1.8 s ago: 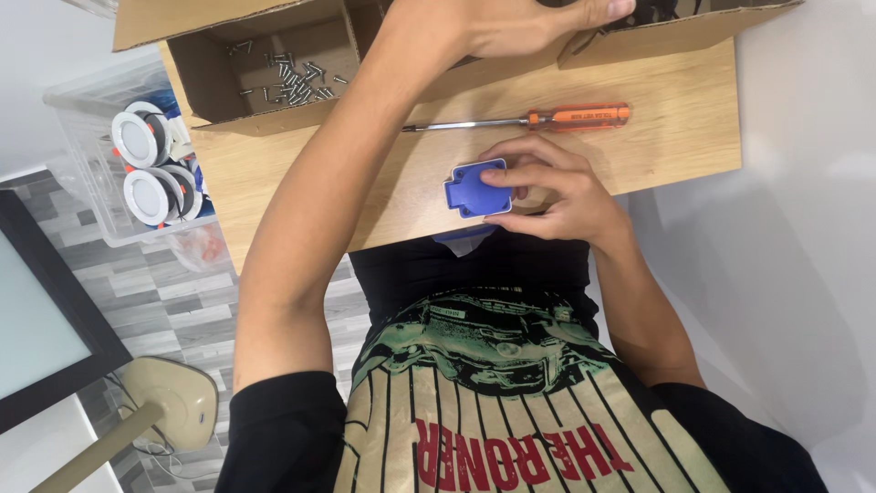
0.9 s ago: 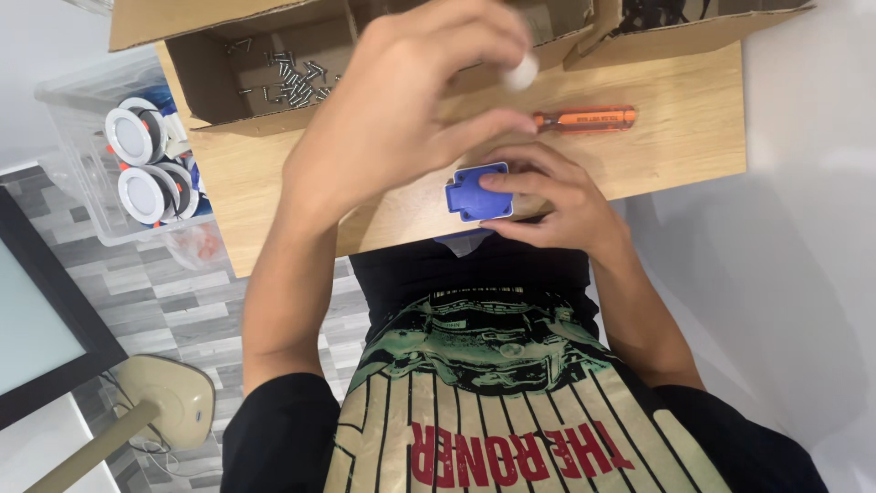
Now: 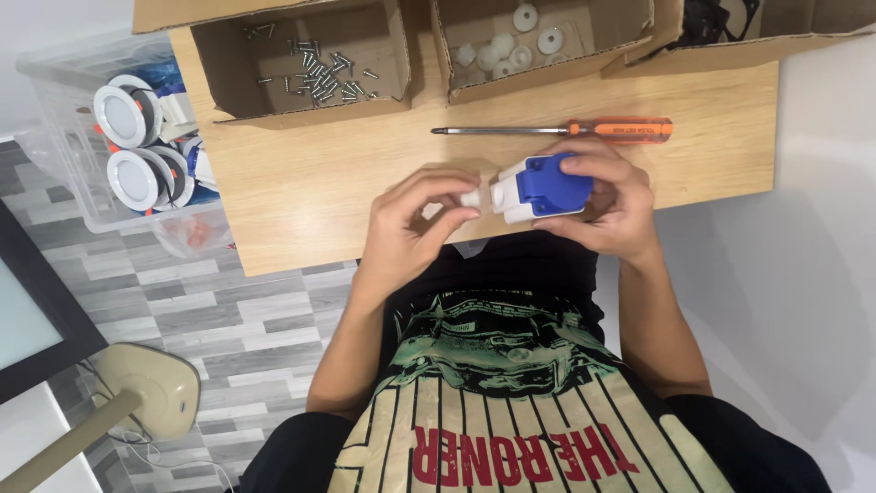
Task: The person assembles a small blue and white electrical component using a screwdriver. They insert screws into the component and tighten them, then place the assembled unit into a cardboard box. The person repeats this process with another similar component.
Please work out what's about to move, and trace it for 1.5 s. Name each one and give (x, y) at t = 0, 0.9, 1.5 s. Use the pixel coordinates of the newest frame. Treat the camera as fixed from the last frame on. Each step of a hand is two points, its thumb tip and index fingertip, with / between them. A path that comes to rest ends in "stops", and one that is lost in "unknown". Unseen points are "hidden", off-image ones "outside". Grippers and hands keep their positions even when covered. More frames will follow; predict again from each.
small white plastic cap: (472, 200) (499, 197) (499, 199)
left hand: (481, 209)/(479, 183) (507, 214)/(503, 193) (498, 213)/(499, 192)

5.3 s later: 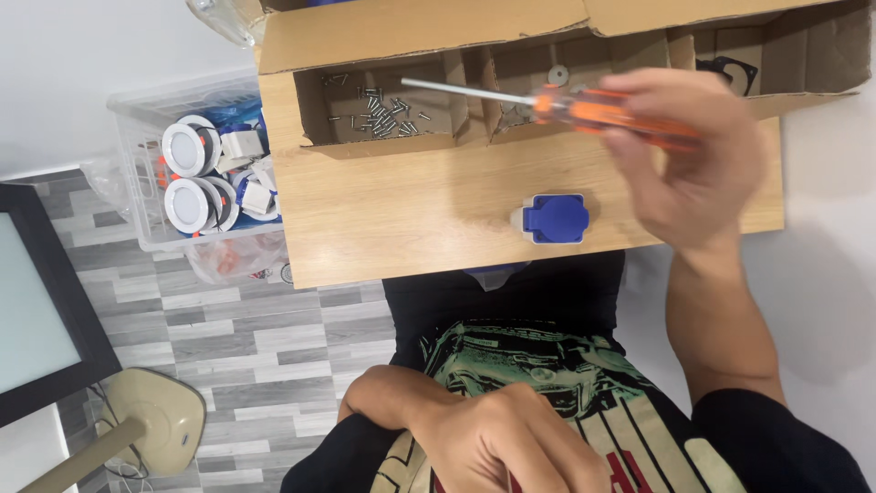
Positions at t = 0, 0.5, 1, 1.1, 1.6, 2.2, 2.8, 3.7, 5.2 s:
orange-handled screwdriver: (561, 105) (462, 83) (462, 82) (472, 78) (616, 85) (678, 154) (695, 190) (780, 190) (737, 156)
small metal screw: hidden hidden (375, 88) (376, 83) (423, 83) (454, 168) (480, 189) (597, 207) (669, 189)
right hand: (610, 125)/(638, 102) (492, 93)/(492, 81) (484, 90)/(490, 74) (499, 87)/(506, 68) (694, 81)/(725, 56) (792, 151)/(804, 127) (797, 207)/(830, 176) (860, 217)/(821, 141) (710, 169)/(776, 78)

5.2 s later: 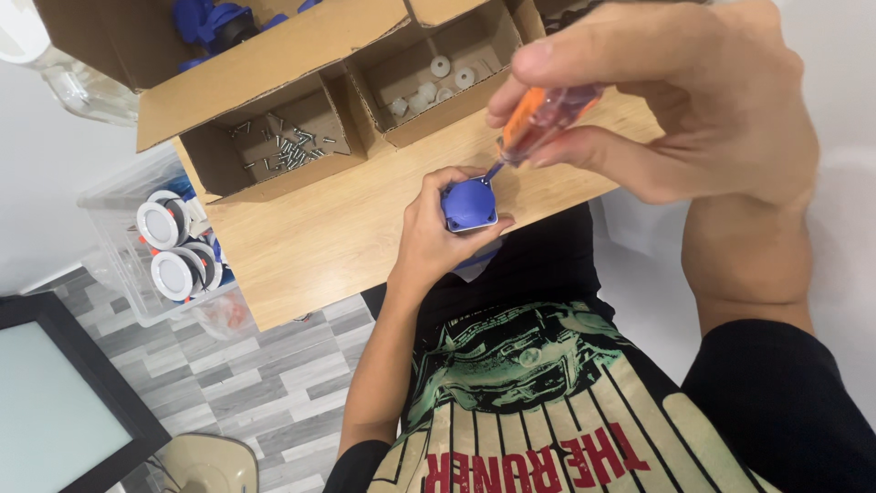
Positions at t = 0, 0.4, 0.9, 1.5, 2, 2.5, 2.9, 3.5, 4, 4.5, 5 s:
orange-handled screwdriver: (520, 140) (522, 145) (526, 134) (520, 143) (511, 154) (523, 133) (519, 142) (508, 154) (495, 152) (501, 148) (496, 157)
right hand: (522, 152)/(527, 57) (499, 178)/(502, 82) (471, 153)/(495, 69) (497, 166)/(499, 85) (496, 175)/(478, 97) (470, 146)/(519, 57) (524, 155)/(465, 76) (468, 188)/(465, 94) (484, 175)/(458, 105) (509, 163)/(452, 92) (453, 175)/(455, 103)

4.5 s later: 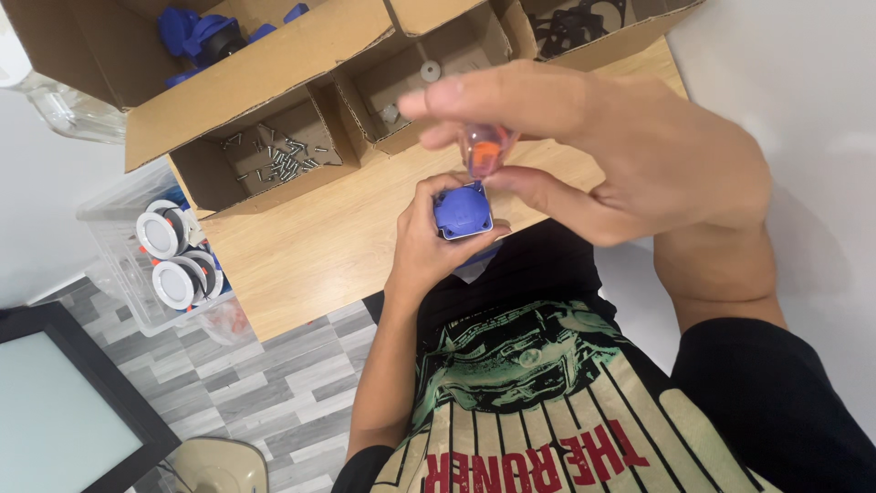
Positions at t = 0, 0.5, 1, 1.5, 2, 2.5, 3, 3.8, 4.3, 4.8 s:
orange-handled screwdriver: (482, 159) (478, 167) (485, 166) (492, 160) (495, 173) (485, 175) (483, 164) (480, 159) (475, 158) (488, 189)
right hand: (492, 172)/(429, 105) (436, 186)/(433, 115) (486, 184)/(457, 130) (479, 188)/(440, 111) (460, 203)/(440, 145) (499, 179)/(441, 133) (437, 173)/(480, 150) (444, 171)/(425, 89) (461, 152)/(451, 108) (482, 147)/(514, 92)

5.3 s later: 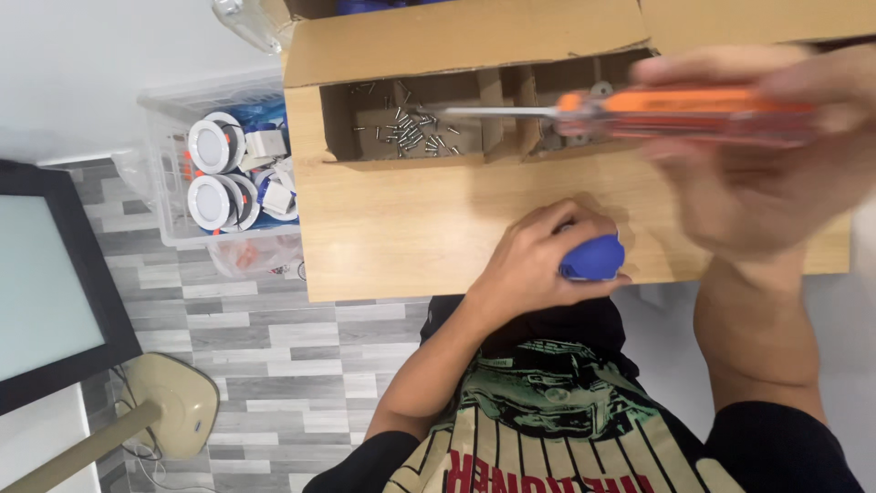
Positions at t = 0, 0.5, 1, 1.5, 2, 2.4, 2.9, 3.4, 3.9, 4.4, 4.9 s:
blue and white electrical socket: (591, 259) (584, 240) (580, 243) (580, 243) (580, 243) (580, 243) (580, 243) (580, 243) (580, 243) (579, 236) (577, 231)
orange-handled screwdriver: (591, 112) (485, 99) (526, 109) (681, 261) (696, 329) (695, 338) (699, 336) (715, 344) (788, 341) (815, 271) (759, 255)
small metal screw: hidden hidden (396, 78) (466, 209) (513, 283) (520, 296) (515, 300) (529, 306) (560, 310) (648, 292) (659, 295)
left hand: (627, 286)/(611, 235) (626, 262)/(595, 209) (585, 295)/(543, 240) (464, 282)/(445, 246) (510, 294)/(503, 271) (522, 302)/(515, 290) (514, 306)/(519, 296) (526, 304)/(535, 303) (568, 324)/(565, 298) (580, 276)/(588, 217) (567, 260)/(582, 203)
right hand: (651, 131)/(751, 52) (506, 132)/(546, 142) (567, 145)/(623, 133) (757, 301)/(834, 294) (767, 377)/(824, 364) (766, 384)/(823, 367) (775, 378)/(835, 367) (791, 383)/(864, 374) outside outside (779, 253)/(872, 207)

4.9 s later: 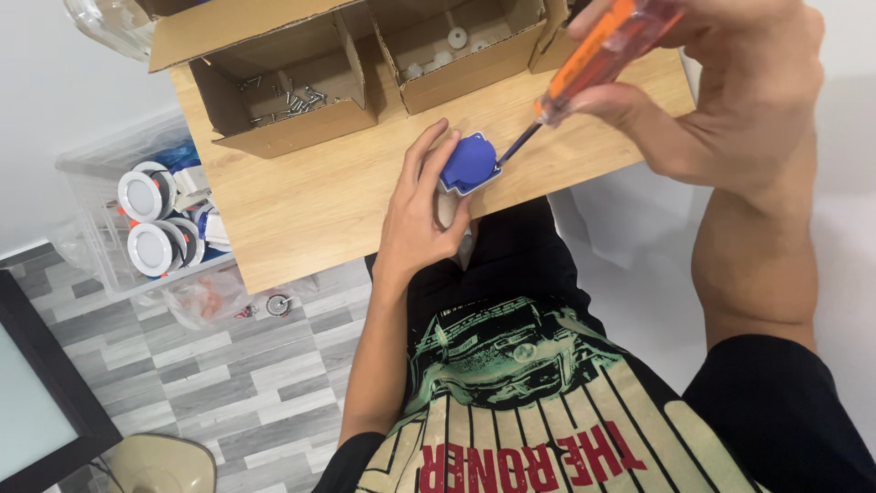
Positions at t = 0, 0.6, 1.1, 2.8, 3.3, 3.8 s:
orange-handled screwdriver: (556, 104) (549, 99) (540, 104) hidden (523, 111) (524, 105)
left hand: (468, 196)/(457, 134) (471, 197)/(452, 131) (482, 207)/(460, 137) (492, 210)/(458, 139) stops
right hand: (569, 97)/(611, 32) (561, 98)/(547, 49) (491, 141)/(552, 43) unknown

